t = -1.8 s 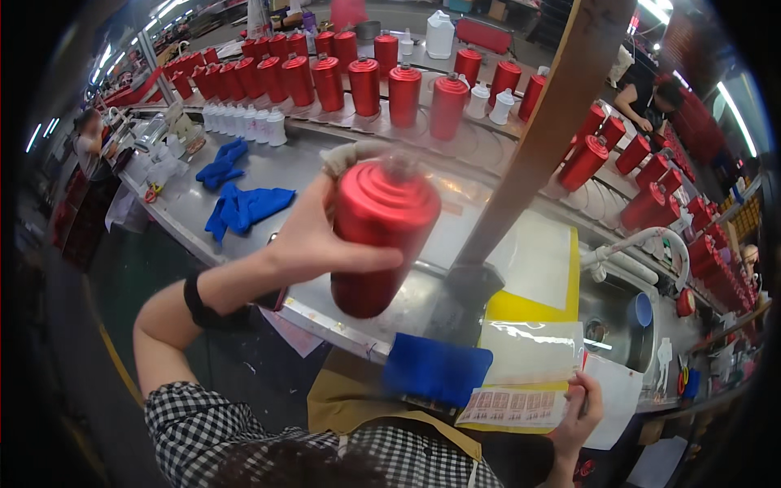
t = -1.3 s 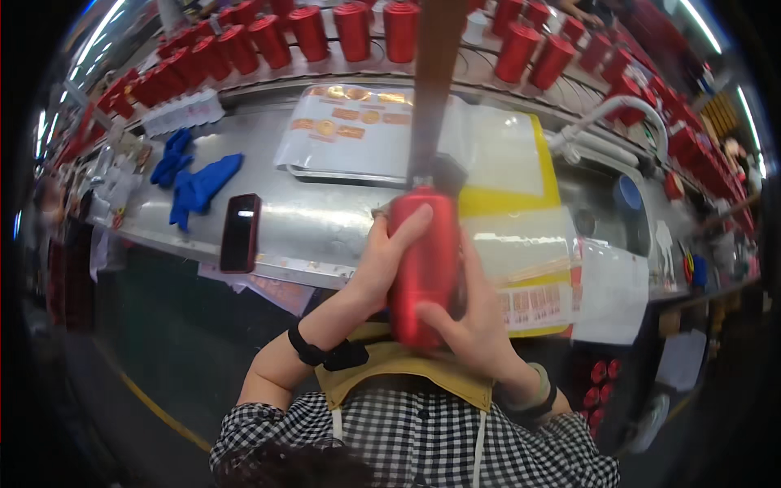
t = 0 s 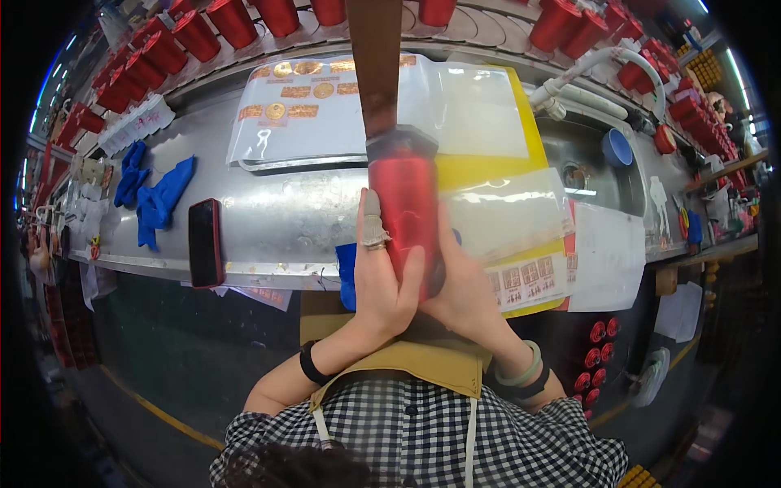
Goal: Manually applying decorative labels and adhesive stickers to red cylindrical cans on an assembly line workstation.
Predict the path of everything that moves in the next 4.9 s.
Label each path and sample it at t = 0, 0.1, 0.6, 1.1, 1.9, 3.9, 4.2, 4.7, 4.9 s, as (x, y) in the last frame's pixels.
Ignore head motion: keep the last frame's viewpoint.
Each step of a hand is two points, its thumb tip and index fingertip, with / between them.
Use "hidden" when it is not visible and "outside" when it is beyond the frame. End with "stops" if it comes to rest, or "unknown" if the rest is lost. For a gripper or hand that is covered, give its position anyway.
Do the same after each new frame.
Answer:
dark scraper card: hidden hidden (436, 275) hidden hidden hidden hidden (608, 220) (600, 200)
small red-printed decal piece: hidden hidden hidden (569, 274) (570, 278) (642, 247) (638, 238) (634, 261) (634, 261)
left hand: (420, 252)/(383, 199) (424, 255)/(383, 197) (417, 270)/(370, 209) (399, 263)/(363, 215) (394, 265)/(358, 218) (389, 263)/(357, 215) (402, 269)/(367, 214) (414, 235)/(375, 180) (417, 236)/(377, 181)
right hand: (409, 289)/(451, 198) (410, 290)/(447, 199) (408, 291)/(444, 197) (571, 272)/(576, 257) (579, 293)/(573, 274) (608, 259)/(616, 252) (617, 251)/(621, 242) (598, 207)/(596, 195) (585, 186)/(582, 173)

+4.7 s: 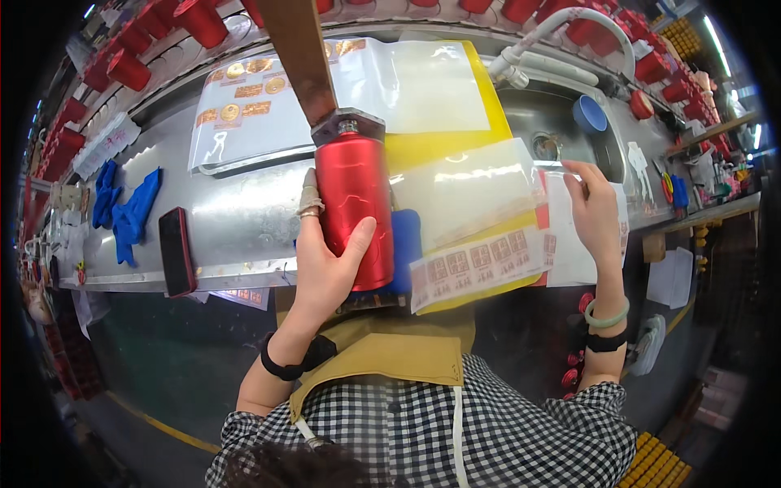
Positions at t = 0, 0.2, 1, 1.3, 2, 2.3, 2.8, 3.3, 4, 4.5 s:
gold medallion decal: (231, 113) (231, 113) (236, 113) (240, 119) (251, 115) (249, 117) (273, 107) (254, 124) (547, 114) (548, 146)
dark scraper card: (583, 189) (571, 169) (539, 212) (524, 218) (517, 232) (515, 238) (509, 233) (450, 193) (580, 143) hidden
left hand: (367, 221)/(325, 170) (370, 222)/(327, 170) (297, 127)/(271, 109) (295, 139)/(273, 120) (307, 120)/(283, 109) (304, 117)/(280, 106) (284, 108)/(276, 97) (212, 113)/(224, 100) (309, 181)/(300, 111) (285, 221)/(275, 182)
right hand: (570, 177)/(568, 164) (553, 155)/(549, 141) (518, 201)/(512, 183) (506, 208)/(501, 190) (497, 222)/(495, 206) (496, 228)/(491, 213) (486, 223)/(483, 205) (402, 196)/(391, 162) (577, 96)/(563, 86) (569, 135)/(578, 129)

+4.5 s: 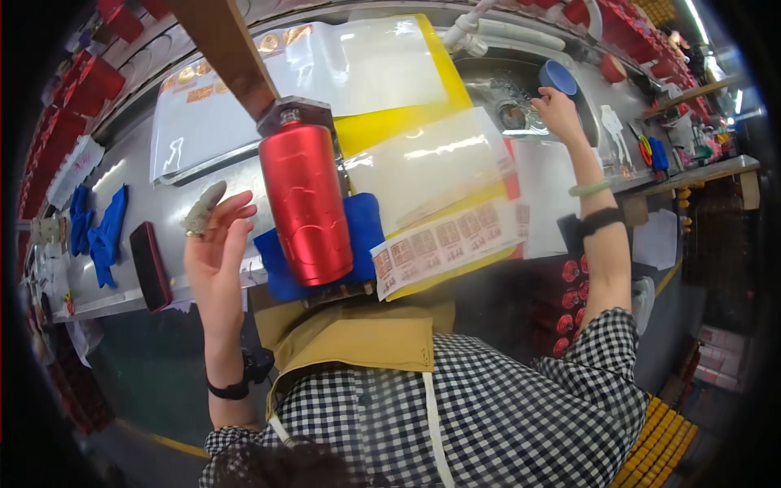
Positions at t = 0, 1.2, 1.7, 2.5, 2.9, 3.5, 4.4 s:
thin gold trim strip: hidden (426, 211) (420, 201) (393, 230) (377, 251) (330, 278) (335, 275)
dark scraper card: hidden hidden (469, 199) (452, 239) (435, 257) (390, 277) (390, 273)
left hand: (238, 222)/(225, 184) (355, 255)/(289, 190) (339, 265)/(292, 210) (322, 269)/(289, 214) (324, 272)/(283, 214) (310, 275)/(280, 218) (324, 280)/(316, 269)
right hand: (537, 101)/(546, 95) (434, 196)/(445, 186) (436, 196)/(442, 196) (410, 232)/(416, 231) (392, 252)/(401, 253) (343, 277)/(354, 274) (347, 272)/(359, 270)

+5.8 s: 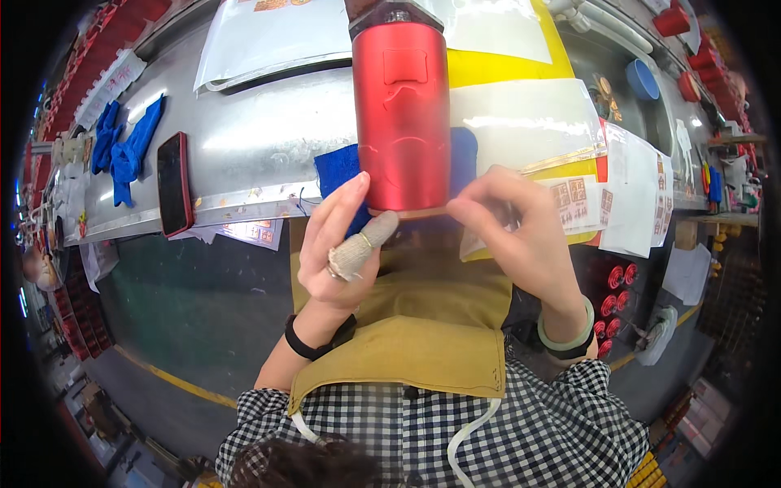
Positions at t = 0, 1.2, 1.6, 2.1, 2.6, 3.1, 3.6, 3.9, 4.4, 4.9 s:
dark scraper card: (505, 216) (505, 216) (505, 218) (504, 218) (503, 216) (490, 216) (498, 215) (494, 204) (501, 199) (524, 190)
left hand: (382, 208)/(377, 194) (399, 212)/(399, 194) (398, 206)/(403, 194) (395, 207)/(397, 190) (391, 207)/(389, 198) (382, 211)/(353, 178) (386, 208)/(379, 190) (396, 212)/(386, 185) (400, 207)/(419, 208) (392, 209)/(406, 203)
right hand: (453, 206)/(463, 208) (454, 206)/(461, 207) (456, 207)/(462, 209) (455, 207)/(461, 209) (452, 207)/(460, 208) (441, 211)/(455, 212) (454, 207)/(467, 207) (488, 187)/(478, 175) (506, 180)/(493, 167) (546, 171)/(535, 157)

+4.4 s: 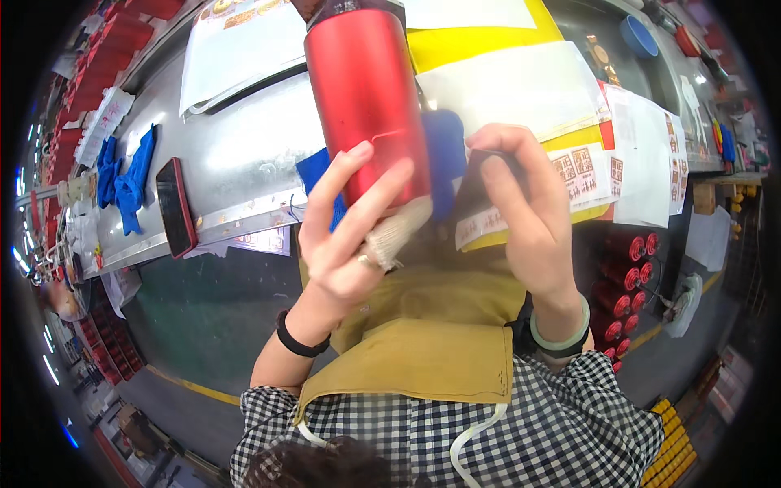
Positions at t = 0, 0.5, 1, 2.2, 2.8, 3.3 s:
red cylindrical can: (367, 110) (364, 111) (368, 110) (370, 111) (366, 114) (356, 124)
thin gold trim strip: (403, 206) (398, 208) (405, 205) (392, 212) (388, 213) (382, 221)
dark scraper card: (488, 181) (511, 168) (530, 162) (501, 165) (504, 158) hidden
left hand: (386, 202)/(403, 201) (377, 206)/(387, 198) (377, 205)/(388, 197) (381, 202)/(400, 195) (399, 205)/(343, 137) (404, 205)/(315, 120)
right hand: (491, 160)/(476, 147) (534, 144)/(519, 129) (554, 133)/(539, 116) (525, 131)/(507, 115) (494, 138)/(486, 123) (583, 69)/(592, 77)

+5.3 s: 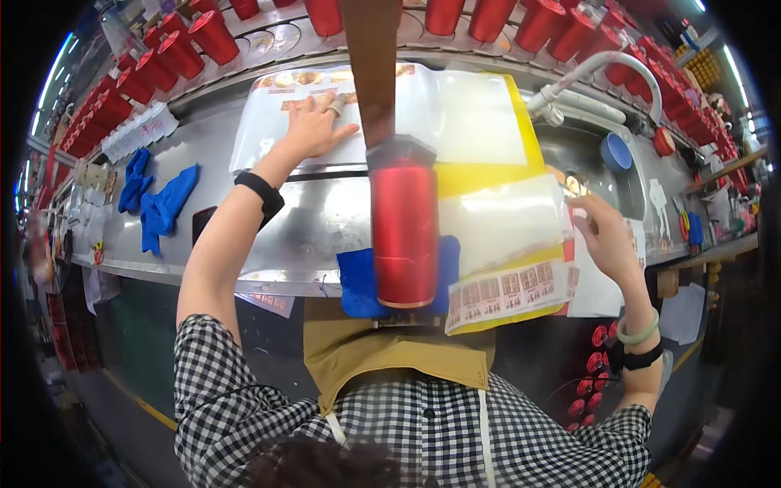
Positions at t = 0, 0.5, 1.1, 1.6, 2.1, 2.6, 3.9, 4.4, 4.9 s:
gold medallion decal: (322, 102) (338, 116) stops
gold medallion decal: (305, 78) (307, 78) (303, 91) (299, 89) (294, 93) (294, 93) (294, 93) hidden hidden
dark scraper card: (591, 224) (592, 242) (585, 253) (575, 253) hidden hidden hidden hidden hidden
left hand: (355, 132)/(334, 104) (348, 106)/(323, 86) (333, 118)/(307, 100) (354, 113)/(327, 91) (353, 108)/(336, 100) (353, 114)/(345, 85) (277, 227)/(268, 196) (294, 218)/(285, 185) (286, 228)/(275, 191)
right hand: (577, 221)/(571, 204) (580, 237)/(576, 222) (574, 249)/(569, 236) (561, 248)/(558, 234) (566, 249)/(561, 235) (586, 243)/(582, 235) (575, 187)/(579, 183) (597, 149)/(601, 149) (560, 126)/(559, 124)

